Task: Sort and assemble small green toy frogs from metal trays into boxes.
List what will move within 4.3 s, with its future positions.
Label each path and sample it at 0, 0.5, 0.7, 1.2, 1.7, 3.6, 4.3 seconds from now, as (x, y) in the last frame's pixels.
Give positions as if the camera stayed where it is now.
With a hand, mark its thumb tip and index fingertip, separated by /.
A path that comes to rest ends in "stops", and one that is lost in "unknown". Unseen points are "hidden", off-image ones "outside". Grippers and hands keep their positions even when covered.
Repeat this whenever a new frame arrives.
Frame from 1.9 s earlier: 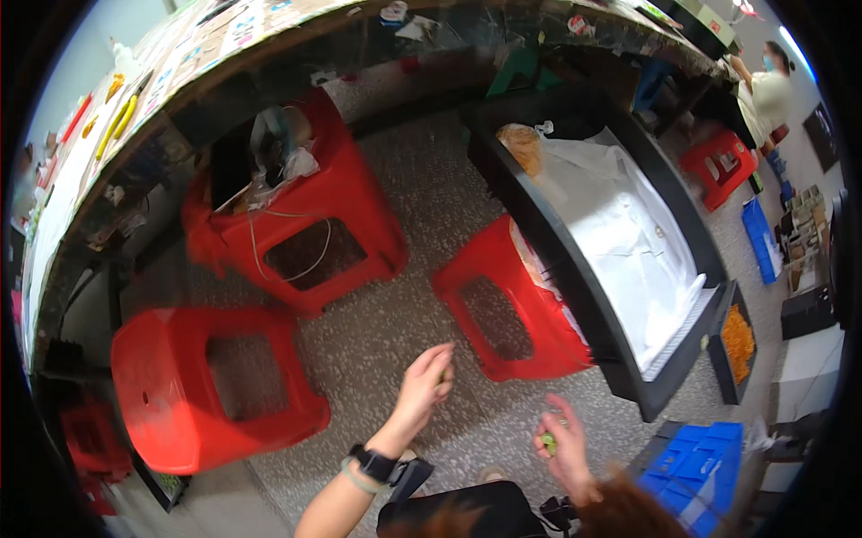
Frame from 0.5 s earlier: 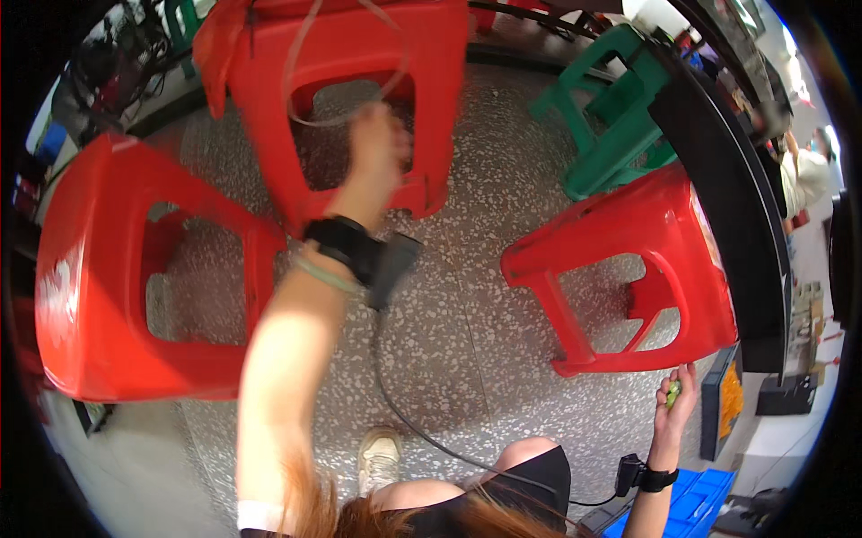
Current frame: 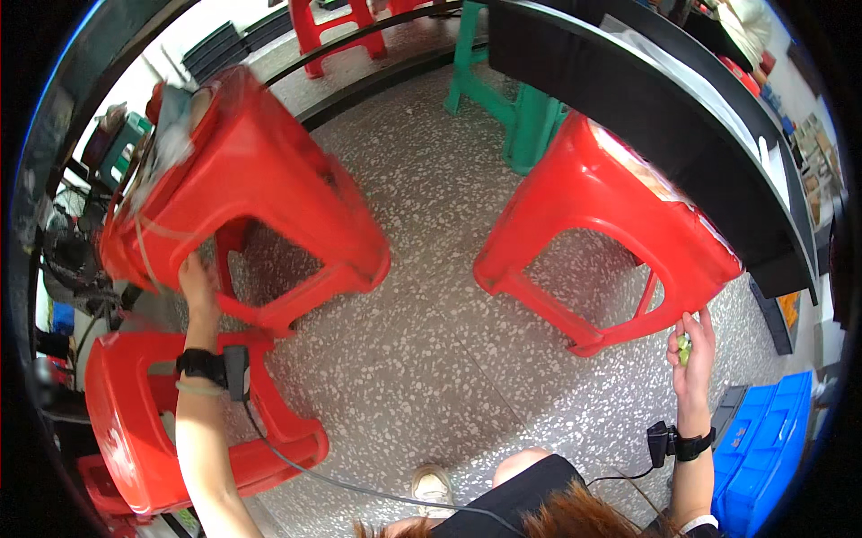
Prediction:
red plastic stool topped with clutter and a white cord: (249, 208) (221, 241) (217, 248) (223, 243) (222, 245) (239, 221) (239, 221)
red plastic stool with a paper-covered seat: (603, 242) (603, 242) (603, 242) (624, 236) (658, 282) (630, 272) (602, 283)
black bin lined with white sheet: (673, 128) (673, 128) (673, 128) (688, 117) (756, 201) (699, 145) (702, 139)
handful of green toy frogs: (684, 350) (653, 369) (639, 336) (708, 312) (761, 375) (708, 325) hidden
left hand: (191, 248)/(199, 259) (147, 308)/(151, 310) (143, 312)/(148, 313) (189, 319)/(196, 315) (185, 317)/(186, 308) (358, 319)/(371, 324) (604, 257)/(618, 286)
right hand: (692, 314)/(695, 300) (666, 334)/(665, 319) (640, 307)/(636, 286) (717, 282)/(717, 281) (768, 352)/(770, 352) (709, 303)/(712, 309) (730, 276)/(731, 278)

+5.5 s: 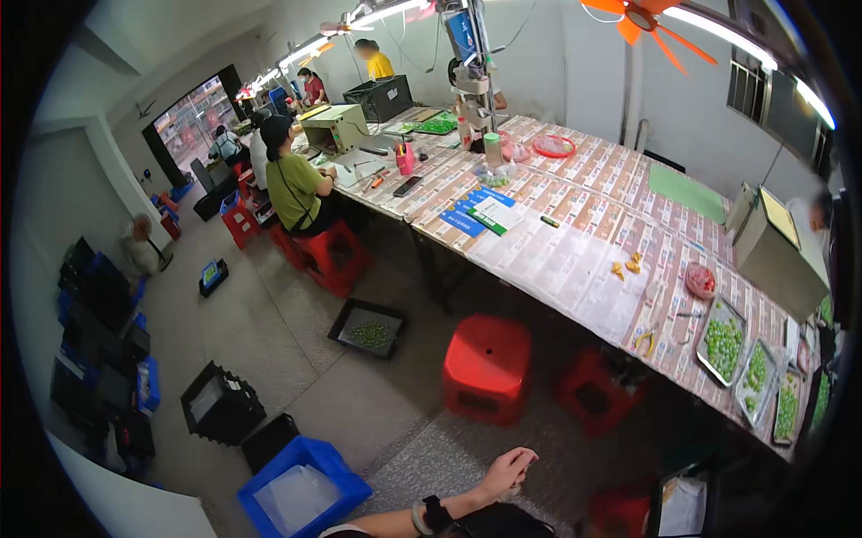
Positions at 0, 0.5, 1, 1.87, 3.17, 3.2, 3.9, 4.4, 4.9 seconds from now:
small handful of green toy frogs: hidden hidden hidden hidden hidden hidden hidden (591, 534) (594, 441)
left hand: (530, 452)/(537, 458) outside outside unknown

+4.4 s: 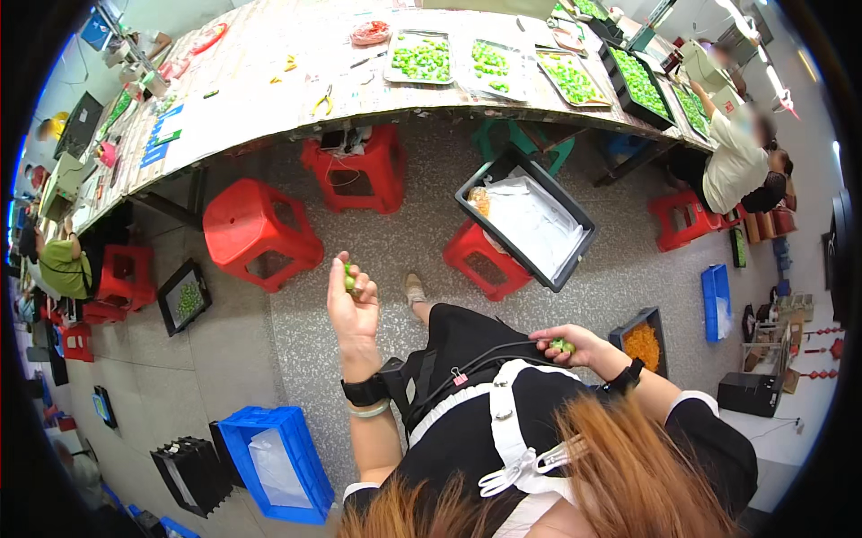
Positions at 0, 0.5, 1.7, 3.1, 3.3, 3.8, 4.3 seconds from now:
small handful of green toy frogs: (349, 278) (261, 201) (361, 131) (422, 65) (421, 63) (414, 58) (429, 63)
handful of green toy frogs: (560, 347) (477, 240) (439, 271) (446, 67) (446, 66) (442, 64) (447, 70)
left hand: (334, 262)/(344, 257) (249, 189)/(261, 183) (369, 120)/(374, 127) (425, 60)/(432, 66) (428, 62)/(432, 65) (425, 60)/(424, 59) (433, 64)/(433, 63)
right hand: (543, 331)/(537, 337) (461, 222)/(463, 229) (450, 250)/(434, 242) (440, 64)/(440, 66) (436, 65)/(438, 65) (442, 60)/(436, 62) (452, 66)/(443, 66)

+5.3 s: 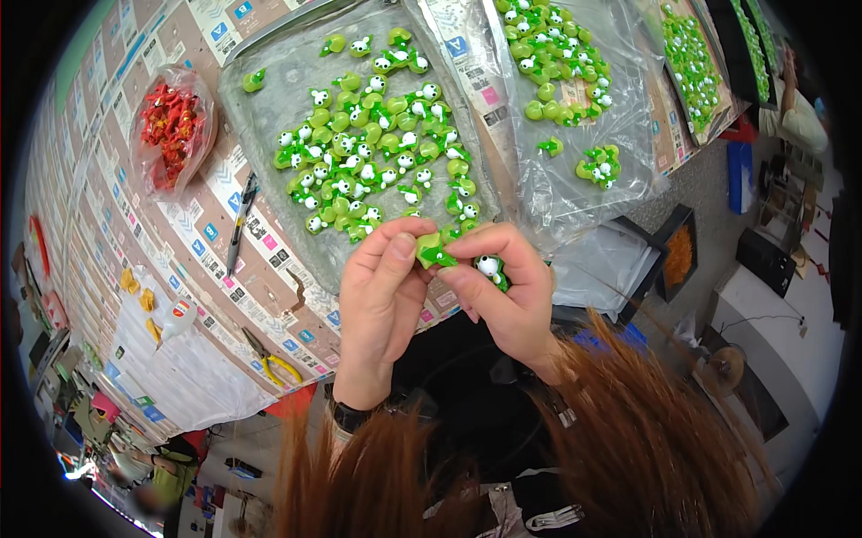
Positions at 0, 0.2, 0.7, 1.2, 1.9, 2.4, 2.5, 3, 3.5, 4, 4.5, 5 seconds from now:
small handful of green toy frogs: (428, 250) (399, 240) hidden hidden hidden hidden hidden hidden hidden hidden hidden hidden
handful of green toy frogs: (490, 269) (490, 262) (480, 221) (489, 257) (486, 266) (487, 269) (487, 269) (489, 255) (484, 260) (472, 240) (481, 240) (542, 260)
left hand: (397, 240)/(422, 223) (364, 228)/(395, 213) (473, 263)/(474, 232) (475, 272)/(448, 227) (483, 292)/(463, 228) (486, 293)/(459, 237) (486, 291)/(462, 239) (403, 252)/(368, 200) (435, 248)/(454, 232) (461, 267)/(449, 237) (457, 265)/(430, 230) (535, 280)/(528, 270)
right hand: (456, 271)/(454, 247) (495, 215)/(458, 194) (466, 220)/(459, 221) (493, 207)/(458, 227) (489, 217)/(461, 224) (487, 215)/(460, 232) (489, 216)/(461, 233) (492, 216)/(453, 216) (490, 212)/(447, 222) (488, 214)/(454, 194) (506, 219)/(473, 227) (564, 213)/(522, 252)

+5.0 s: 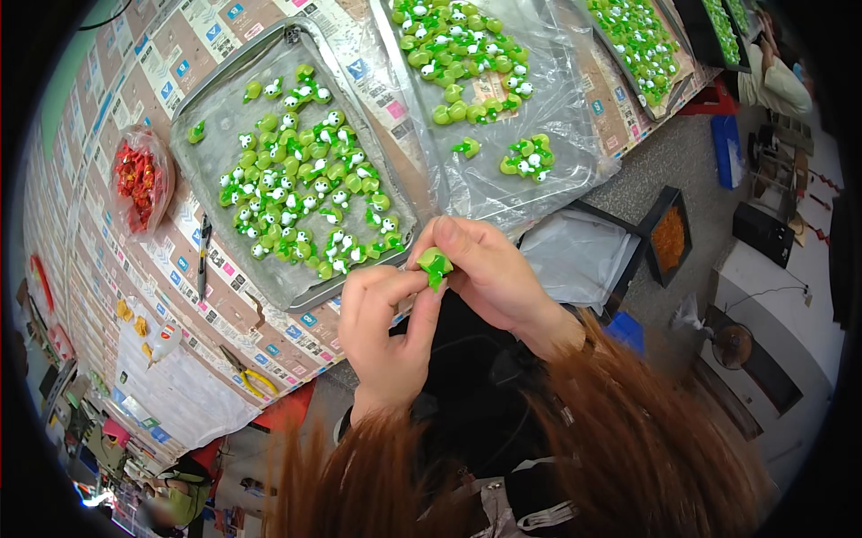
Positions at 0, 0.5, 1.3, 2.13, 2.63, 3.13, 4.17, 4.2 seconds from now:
cluster of green toy frogs: (527, 157) (527, 157) (547, 151) (437, 235) (441, 239) (445, 241) (448, 255) (448, 253)
left hand: (436, 285)/(419, 276) (360, 254)/(340, 244) (364, 230)/(363, 221) (388, 225)/(390, 214) (396, 232)/(412, 216) (397, 248)/(416, 221) (397, 266)/(420, 250) (396, 263)/(419, 250)
right hand: (448, 215)/(414, 259) (473, 197)/(484, 174) (543, 116)/(531, 114) (428, 208)/(406, 191) (417, 222)/(406, 197) (427, 213)/(417, 191) (420, 259)/(412, 239) (420, 260)/(411, 241)

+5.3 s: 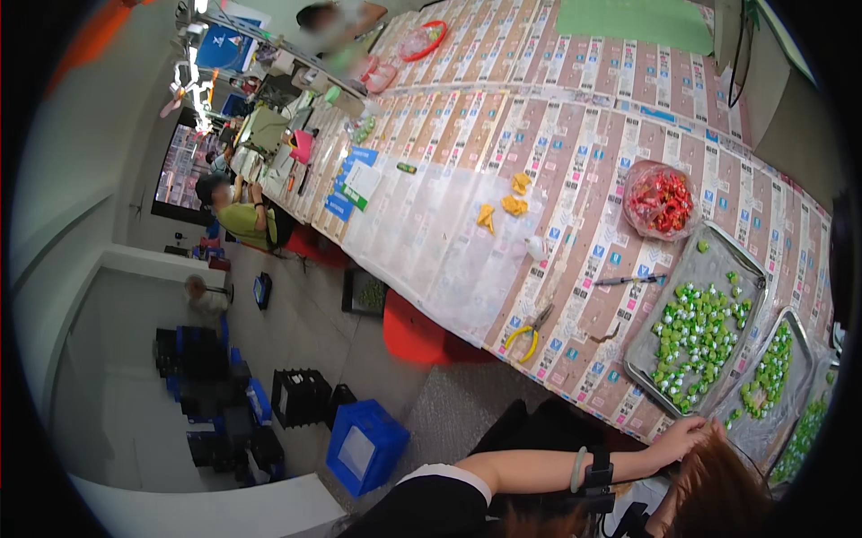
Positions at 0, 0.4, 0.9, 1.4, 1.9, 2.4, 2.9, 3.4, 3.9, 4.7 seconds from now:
left hand: (711, 423)/(712, 432) (698, 400)/(701, 409) (693, 365)/(698, 368) (701, 393)/(705, 392) (693, 367)/(696, 376) (703, 368)/(701, 381) (700, 390)/(704, 387) (699, 392)/(702, 385) (699, 406)/(706, 395) (700, 399)/(705, 390)
right hand: (695, 426)/(701, 415) (704, 410)/(704, 399) (703, 377)/(707, 361) (705, 410)/(705, 408) (696, 401)/(697, 397) (701, 404)/(701, 400) (713, 397)/(704, 376) (716, 396)/(713, 382) (722, 399)/(704, 385) (727, 403)/(711, 384)

